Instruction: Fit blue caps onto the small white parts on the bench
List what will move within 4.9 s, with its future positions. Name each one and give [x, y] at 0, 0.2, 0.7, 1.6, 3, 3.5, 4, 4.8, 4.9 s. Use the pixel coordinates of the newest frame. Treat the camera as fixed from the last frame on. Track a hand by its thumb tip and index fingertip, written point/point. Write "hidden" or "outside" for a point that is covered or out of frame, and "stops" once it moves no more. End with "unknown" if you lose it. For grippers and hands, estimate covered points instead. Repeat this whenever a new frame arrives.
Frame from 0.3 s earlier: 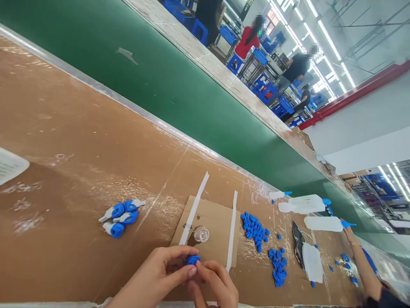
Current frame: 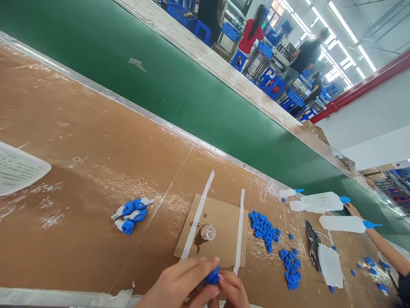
small white and blue plastic part: [212, 275] [205, 256] [192, 220] [167, 186] stops
small white and blue plastic part: hidden hidden hidden [144, 202] [194, 247] [201, 258] [183, 204] [177, 189] [177, 189]
small blue cap: hidden hidden hidden [232, 248] [219, 248] [204, 257] hidden hidden hidden

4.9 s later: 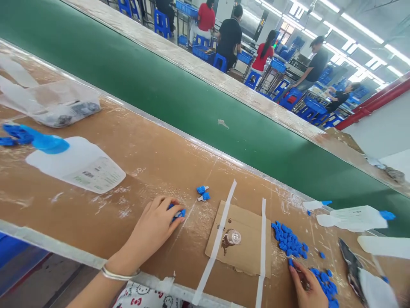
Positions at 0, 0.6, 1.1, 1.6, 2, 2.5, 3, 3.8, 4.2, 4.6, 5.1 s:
small white and blue plastic part: [180, 213] [202, 248] [206, 251] [230, 263] [220, 250] [200, 204] [197, 204] stops
small white and blue plastic part: hidden [168, 226] [168, 226] [168, 226] [168, 226] [168, 226] [168, 226] [170, 228] [181, 254] [189, 250] [221, 268]
small blue cap: [291, 262] [241, 244] [234, 232] [235, 262] hidden hidden hidden hidden hidden hidden hidden
small blue cap: hidden hidden hidden hidden hidden [280, 246] [280, 264] [276, 263] [238, 236] [236, 235] [235, 270]
left hand: [179, 212]/[182, 210] [203, 249]/[209, 243] [206, 248]/[216, 247] [229, 254]/[240, 252] [223, 248]/[228, 248] [201, 206]/[204, 199] [159, 225]/[168, 218] [164, 228]/[169, 231] [182, 255]/[193, 254] [192, 245]/[206, 246] [224, 262]/[236, 255]
right hand: [288, 265]/[287, 262] [242, 247]/[242, 245] [233, 237]/[236, 238] [235, 271]/[236, 263] [238, 273]/[237, 260] [282, 249]/[282, 249] [284, 267]/[285, 265] [274, 267]/[276, 264] [234, 236]/[239, 239] [233, 239]/[237, 241] [233, 280]/[238, 267]

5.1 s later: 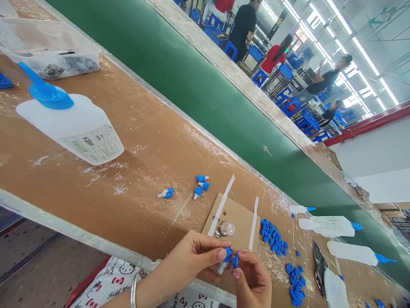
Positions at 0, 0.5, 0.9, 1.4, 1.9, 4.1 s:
small white and blue plastic part: [225, 258] [205, 229] [193, 187] [196, 185] stops
small white and blue plastic part: [167, 193] [167, 193] [167, 193] [167, 193] [172, 194] [155, 282]
small blue cap: hidden hidden [264, 240] [265, 252] [260, 249] hidden
left hand: [232, 253]/[236, 247] [212, 232]/[213, 233] [206, 195]/[206, 187] [162, 216]/[168, 206] [170, 196]/[175, 192] [154, 286]/[163, 261]
right hand: [235, 269]/[237, 258] [246, 257]/[246, 249] [265, 244]/[261, 243] [266, 256]/[265, 254] [256, 251]/[256, 249] outside/[151, 301]

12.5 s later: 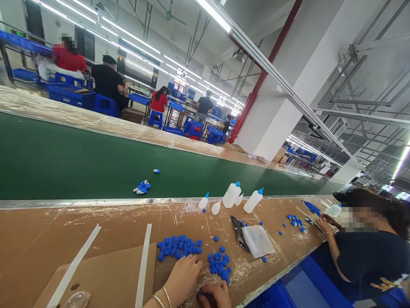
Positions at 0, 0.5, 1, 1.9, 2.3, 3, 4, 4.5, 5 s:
small blue cap: hidden hidden hidden [206, 291] [206, 290] [194, 296] hidden hidden hidden
left hand: [199, 273]/[199, 273] [192, 274]/[190, 277] [194, 297]/[201, 288] outside [182, 307]/outside [172, 294]/[181, 303] [220, 290]/[217, 284] [197, 277]/[204, 283] [201, 275]/[200, 275]

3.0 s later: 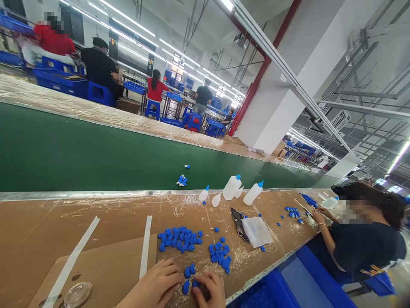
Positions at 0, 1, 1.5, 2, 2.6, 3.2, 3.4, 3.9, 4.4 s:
left hand: [174, 283]/[184, 291] [221, 278]/[218, 272] [198, 266]/[206, 271] [203, 265]/[201, 265] [208, 266]/[206, 265] [217, 264]/[216, 258] [218, 263]/[215, 261] [219, 263]/[216, 258] [223, 264]/[222, 258]

